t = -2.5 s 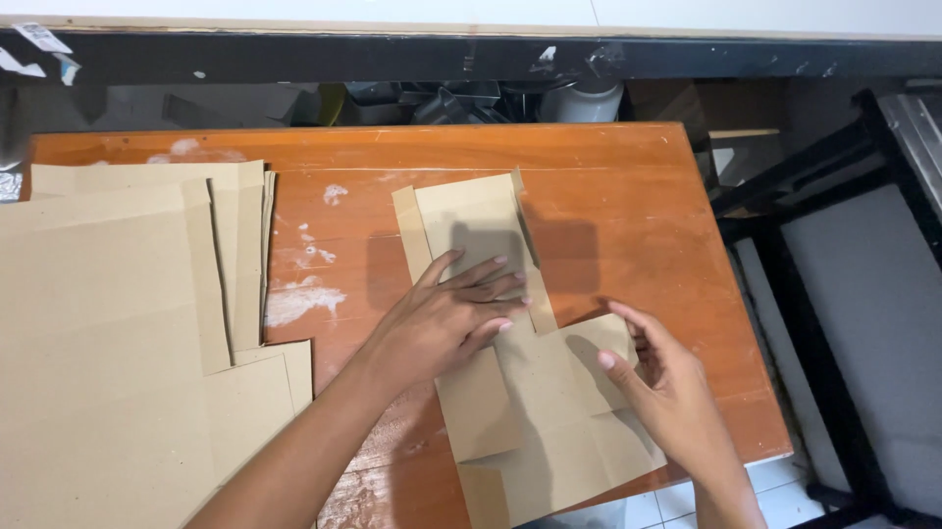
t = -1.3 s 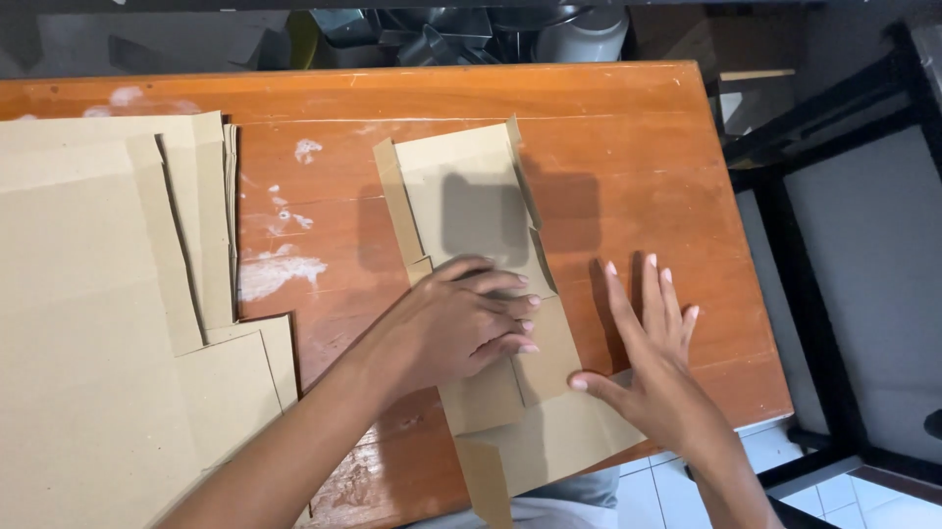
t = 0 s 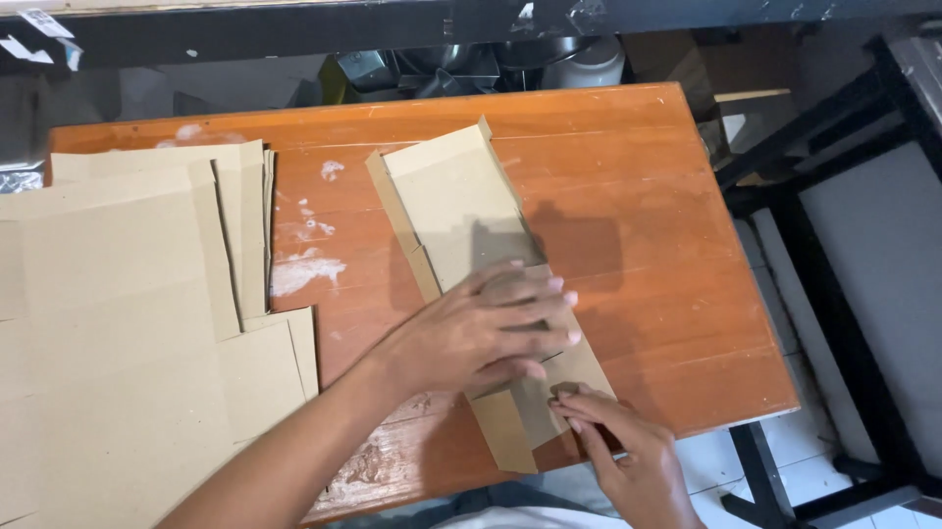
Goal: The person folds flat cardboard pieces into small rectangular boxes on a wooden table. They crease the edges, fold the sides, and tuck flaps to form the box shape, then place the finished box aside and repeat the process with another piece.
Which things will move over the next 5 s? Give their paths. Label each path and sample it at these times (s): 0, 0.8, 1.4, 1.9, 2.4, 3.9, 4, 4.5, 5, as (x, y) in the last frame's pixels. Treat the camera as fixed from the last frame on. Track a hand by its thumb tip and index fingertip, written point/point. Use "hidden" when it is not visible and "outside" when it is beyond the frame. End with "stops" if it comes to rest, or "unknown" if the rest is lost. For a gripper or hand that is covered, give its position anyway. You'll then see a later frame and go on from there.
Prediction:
brown cardboard box blank: (493, 301) (484, 285) (488, 288) (492, 294) (499, 318) (495, 240) (498, 236) (508, 238) (517, 247)
left hand: (545, 372)/(573, 342) (543, 368)/(537, 366) (547, 373)/(539, 371) (540, 379)/(544, 374) (468, 434)/(542, 384) (443, 301)/(419, 221) (446, 294)/(426, 226) (471, 286)/(392, 224) (438, 269)/(429, 230)
right hand: (577, 422)/(562, 402) (595, 368)/(643, 277) (578, 359)/(617, 271) (586, 401)/(607, 296) (566, 450)/(520, 337) (570, 280)/(533, 215) (573, 278)/(534, 206) (559, 276)/(561, 191) (562, 241)/(562, 235)

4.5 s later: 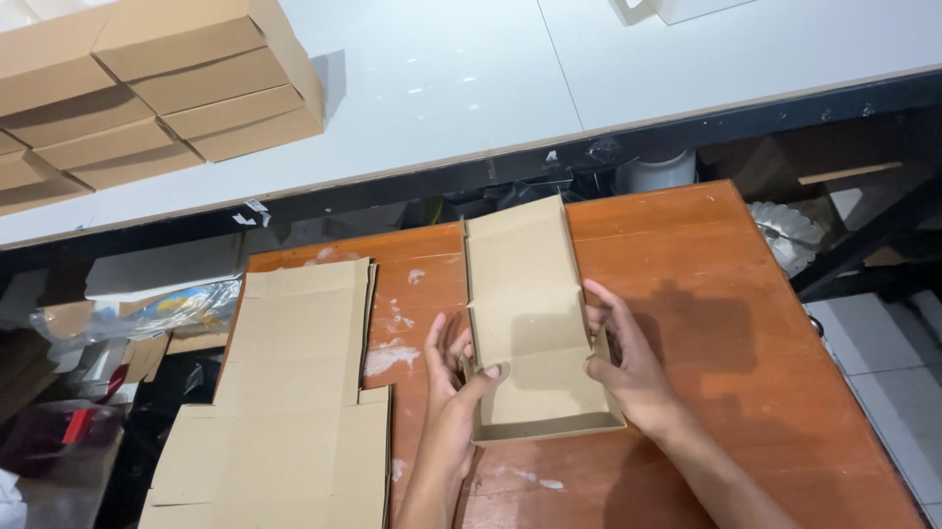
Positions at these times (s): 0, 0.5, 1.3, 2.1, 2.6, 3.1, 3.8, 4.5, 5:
brown cardboard box blank: (536, 326) (550, 335) (547, 354) (544, 365) (542, 364) (557, 385) (564, 401) (550, 405) (547, 405)
left hand: (498, 367)/(444, 315) (472, 352)/(471, 320) (485, 366)/(477, 336) (473, 360)/(491, 338) (475, 362)/(492, 336) (475, 354)/(497, 331) (477, 347)/(503, 338) (460, 333)/(469, 281) (471, 338)/(497, 312)
right hand: (584, 361)/(587, 285) (600, 329)/(601, 323) (608, 319)/(620, 346) (631, 319)/(650, 320) (630, 347)/(651, 320) (645, 339)/(644, 306) (659, 332)/(654, 330) (647, 317)/(658, 298) (616, 334)/(617, 292)

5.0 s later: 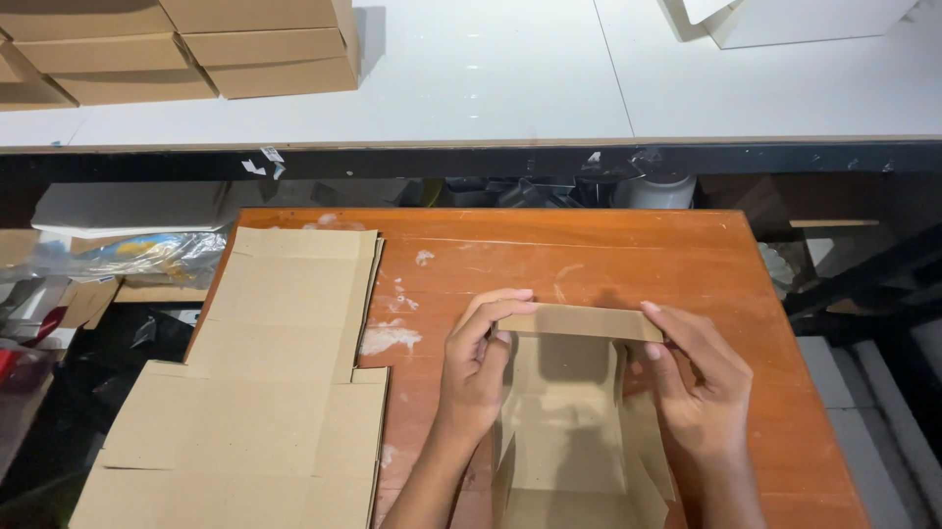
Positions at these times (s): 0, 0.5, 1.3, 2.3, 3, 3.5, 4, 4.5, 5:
brown cardboard box blank: (574, 411) (564, 414) (571, 402) (613, 429) (575, 427) (552, 418) (565, 412) (570, 418) (577, 417)
left hand: (501, 332)/(535, 309) (490, 327)/(526, 301) (499, 350)/(514, 313) (571, 481)/(572, 486) (514, 449)/(493, 375) (489, 462)/(496, 400) (511, 466)/(517, 425) (504, 459)/(523, 428) (530, 492)/(527, 430)
right hand: (651, 348)/(656, 305) outside/(686, 407) (667, 417)/(649, 365) (656, 421)/(653, 365) (647, 411)/(648, 370) (595, 420)/(625, 370) (637, 443)/(641, 369) (661, 466)/(658, 423) (644, 467)/(652, 423)

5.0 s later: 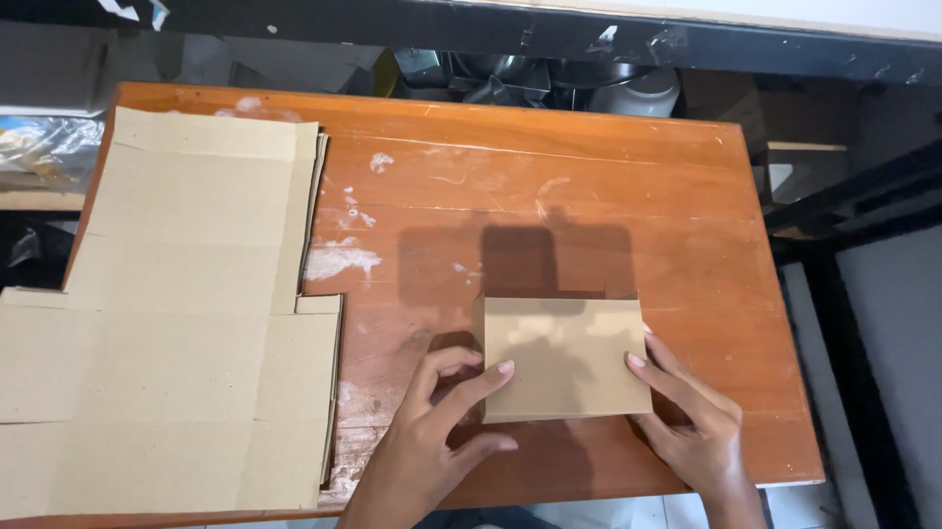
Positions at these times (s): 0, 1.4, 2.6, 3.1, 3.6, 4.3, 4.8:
brown cardboard box blank: (564, 357) (571, 336) outside outside outside stops
brown cardboard box blank: (169, 309) (169, 309) hidden hidden (176, 345) (525, 345) (565, 328)
left hand: (509, 436)/(507, 372) (554, 436)/(520, 302) unknown
right hand: (623, 401)/(638, 359) (602, 393)/(585, 311) outside outside (356, 410)/(306, 392) (667, 461)/(658, 429) (533, 483)/(528, 428)

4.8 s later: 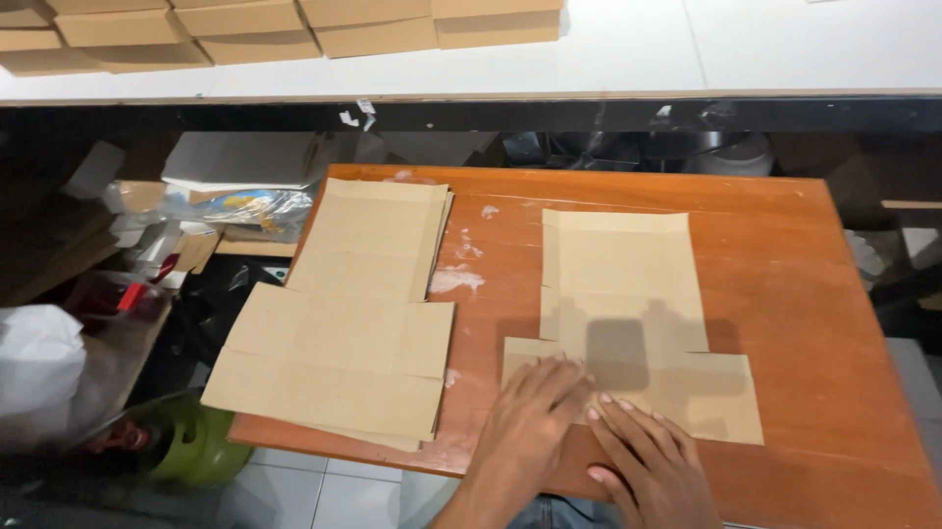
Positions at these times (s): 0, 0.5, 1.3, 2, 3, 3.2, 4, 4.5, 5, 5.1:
brown cardboard box blank: (626, 335) (619, 324) (614, 312) (618, 320) (615, 322) (615, 318) (593, 312) (604, 324) stops
left hand: (563, 412)/(591, 385) (571, 422)/(581, 378) (599, 396)/(600, 338) (568, 412)/(573, 345) (500, 400)/(567, 341) (513, 397)/(569, 343) (474, 290)/(558, 307) (541, 337)/(513, 268) (536, 345)/(545, 304) (538, 345)/(546, 304)
right hand: (593, 467)/(589, 415) (651, 481)/(668, 420) (627, 414)/(656, 327) (656, 422)/(697, 312) (612, 419)/(645, 308) (682, 413)/(727, 318) (700, 353)/(704, 345) (576, 360)/(601, 277) (603, 404)/(634, 296) (570, 400)/(597, 300)

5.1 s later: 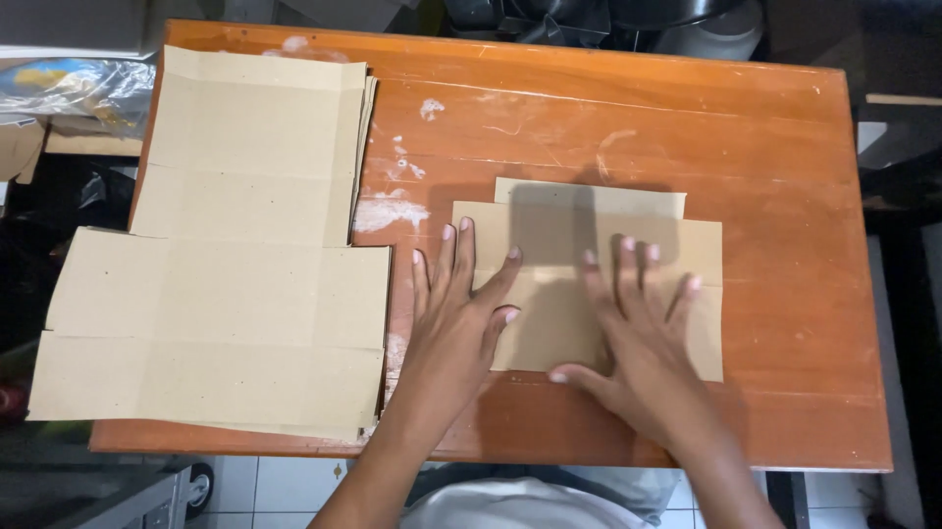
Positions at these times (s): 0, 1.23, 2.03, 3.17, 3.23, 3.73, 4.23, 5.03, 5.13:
brown cardboard box blank: (589, 279) (585, 282) (592, 290) (594, 282) (597, 282) (607, 302) (592, 324) (592, 304) (585, 306)
left hand: (510, 306)/(521, 254) (510, 305)/(526, 257) (516, 309)/(526, 260) (533, 382)/(558, 384) (526, 385)/(558, 381) (415, 402)/(410, 397) (545, 217)/(565, 130) (541, 216)/(544, 168) (540, 215)/(546, 158)
right hand: (548, 369)/(588, 249) (599, 373)/(630, 241) (533, 351)/(523, 221) (592, 277)/(590, 207) (591, 274)/(594, 211) (685, 415)/(632, 408) (566, 484)/(551, 406) (563, 209)/(562, 151) (590, 201)/(599, 148)

